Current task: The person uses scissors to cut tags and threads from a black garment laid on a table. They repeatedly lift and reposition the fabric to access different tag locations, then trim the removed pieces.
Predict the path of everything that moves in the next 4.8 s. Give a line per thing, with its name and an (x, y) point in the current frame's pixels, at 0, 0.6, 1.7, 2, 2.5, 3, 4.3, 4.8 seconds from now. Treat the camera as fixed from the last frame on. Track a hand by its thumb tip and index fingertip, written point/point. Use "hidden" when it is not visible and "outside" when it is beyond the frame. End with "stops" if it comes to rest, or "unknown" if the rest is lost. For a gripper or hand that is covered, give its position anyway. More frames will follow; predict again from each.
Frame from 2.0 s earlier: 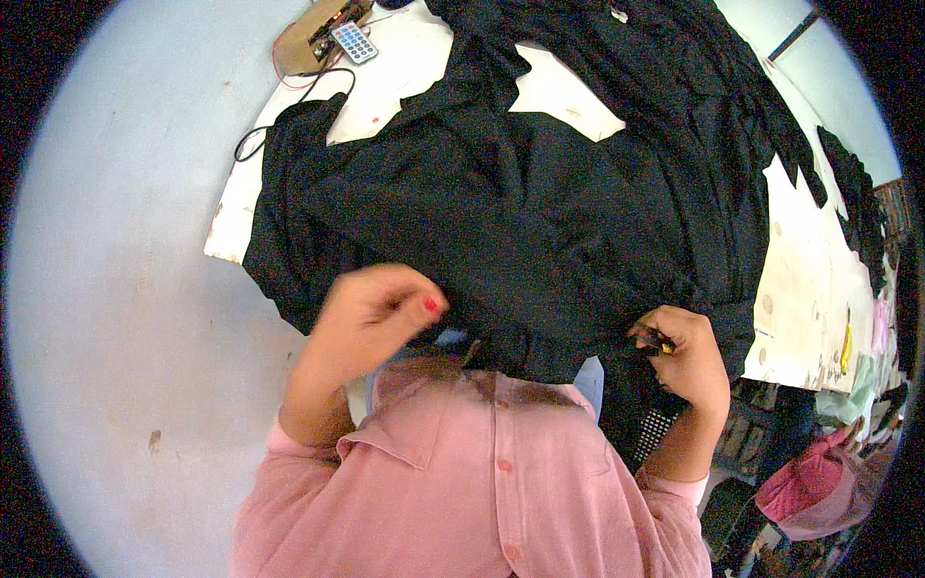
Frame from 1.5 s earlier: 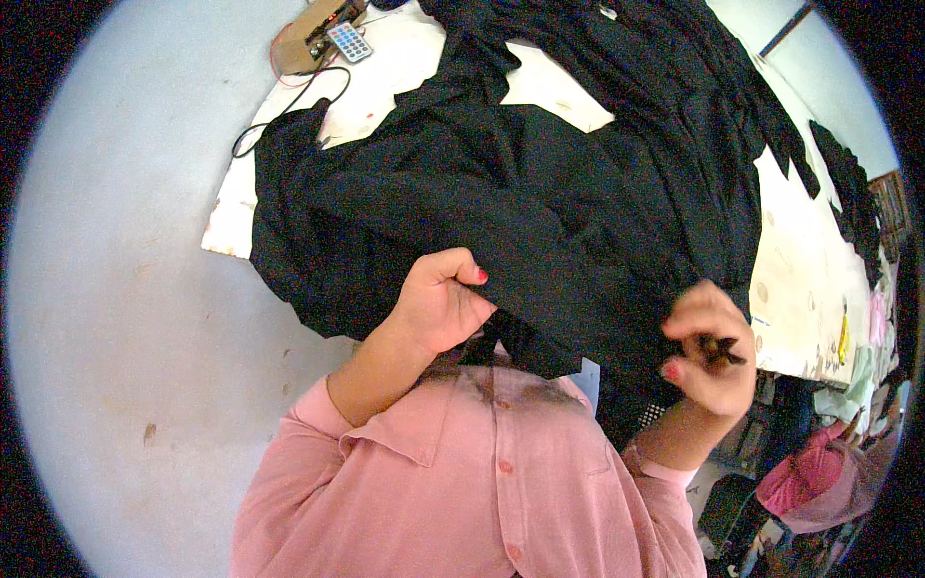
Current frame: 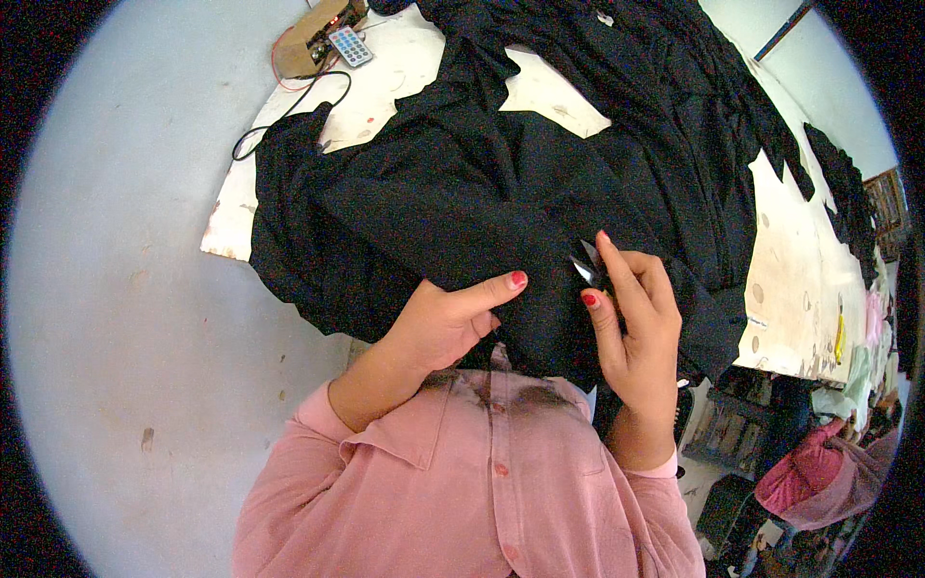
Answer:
black garment with white label: (491, 231) (498, 234) (497, 224) (493, 230) (477, 231) (475, 233) (465, 235) (475, 238)
yellow-handled thread snips: (591, 270) (577, 281) (590, 294) (578, 256) (538, 251) (539, 259) (599, 333) (642, 311)
left hand: (518, 271)/(537, 241) (520, 278)/(541, 246) (494, 252)/(504, 219) (504, 280)/(513, 241) (512, 294)/(518, 247) (519, 291)/(529, 250) (478, 274)/(476, 244) (323, 166)/(345, 185)
right hand: (588, 293)/(601, 239) (582, 297)/(587, 262) (578, 300)/(591, 260) (576, 280)/(586, 224) (550, 270)/(553, 231) (545, 274)/(549, 234) (520, 354)/(553, 320) (616, 308)/(620, 284)

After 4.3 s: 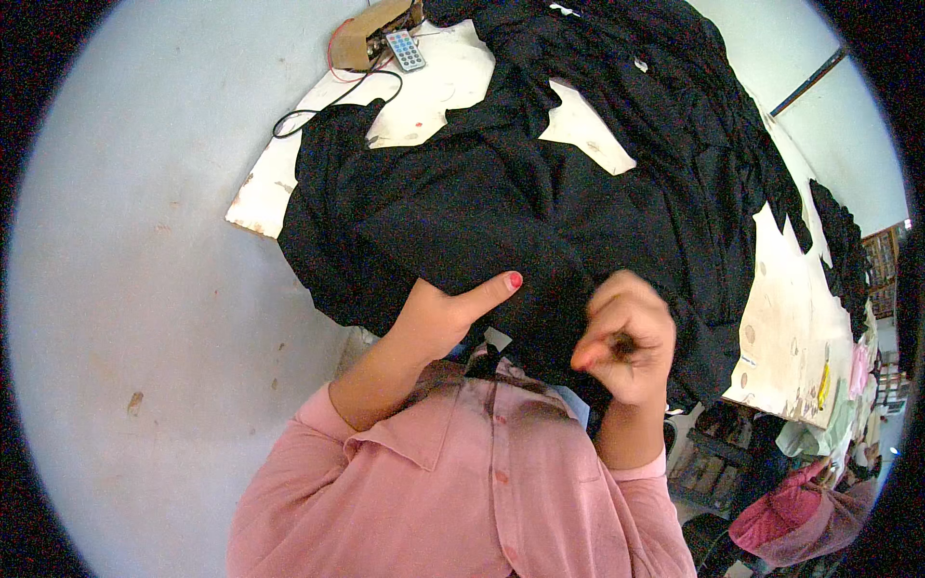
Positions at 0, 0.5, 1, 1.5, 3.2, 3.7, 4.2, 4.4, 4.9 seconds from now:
black garment with white label: (506, 246) (519, 250) (566, 278) (563, 279) (551, 291) (549, 291) (550, 306) stops
yellow-handled thread snips: (623, 345) (651, 336) (772, 281) (685, 260) (608, 343) (618, 333) (625, 280) (618, 280) (614, 282)
left hand: (514, 283)/(514, 256) (390, 155)/(404, 178) (582, 220)/(585, 201) (553, 223)/(548, 191) (606, 268)/(586, 249) (593, 253)/(597, 245) (586, 289)/(578, 261) (587, 291)/(580, 249) (594, 297)/(578, 254)
right hand: (551, 359)/(584, 331) (628, 332)/(635, 310) (735, 271)/(726, 258) (647, 268)/(654, 265) (599, 311)/(602, 283) (583, 319)/(597, 276) (615, 298)/(633, 260) (619, 294)/(628, 265) (615, 294)/(625, 268)

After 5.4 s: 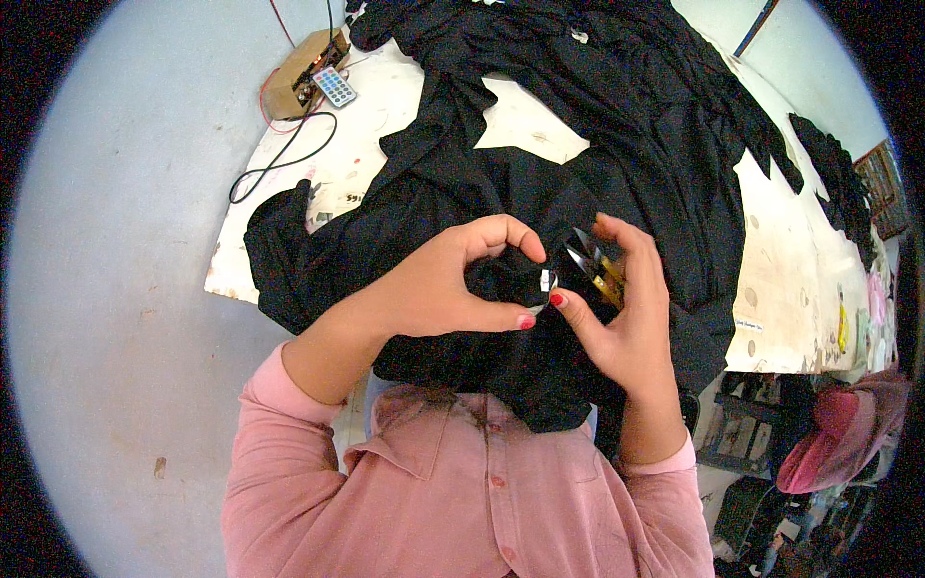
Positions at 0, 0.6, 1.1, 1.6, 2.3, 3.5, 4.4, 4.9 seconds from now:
black garment with white label: (499, 340) (491, 318) (487, 326) (482, 325) (479, 326) (479, 324) (487, 318) (466, 310)
yellow-handled thread snips: (596, 267) (600, 280) (571, 284) (532, 286) (530, 289) (521, 277) (672, 265) (519, 328)
left hand: (532, 325)/(537, 264) (474, 290)/(477, 226) (485, 288)/(492, 233) (490, 289)/(494, 242) (496, 293)/(495, 242) (504, 291)/(496, 235) (465, 261)/(476, 245) (489, 226)/(500, 227)
right hand: (568, 282)/(599, 230) (549, 298)/(560, 236) (535, 302)/(566, 218) (546, 302)/(535, 260) (542, 306)/(534, 273) (539, 292)/(530, 260) (619, 260)/(621, 253) (521, 310)/(506, 272)

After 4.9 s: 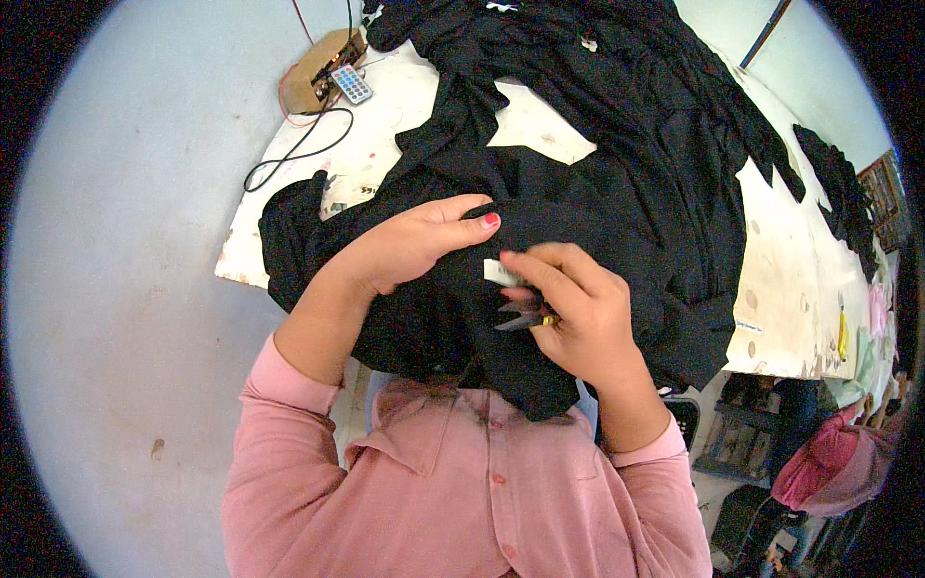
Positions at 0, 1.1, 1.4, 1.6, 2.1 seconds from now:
black garment with white label: (477, 296) (505, 300) (514, 311) stops
yellow-handled thread snips: (528, 315) (596, 309) (593, 299) (588, 310) (561, 310)
left hand: (502, 217)/(511, 220) (510, 257)/(516, 271) (498, 278)/(507, 262) (497, 273)/(508, 262) (491, 280)/(505, 264)
right hand: (530, 299)/(517, 259) (563, 293)/(571, 271) (566, 288)/(570, 279) (559, 300)/(566, 284) (553, 297)/(550, 283)

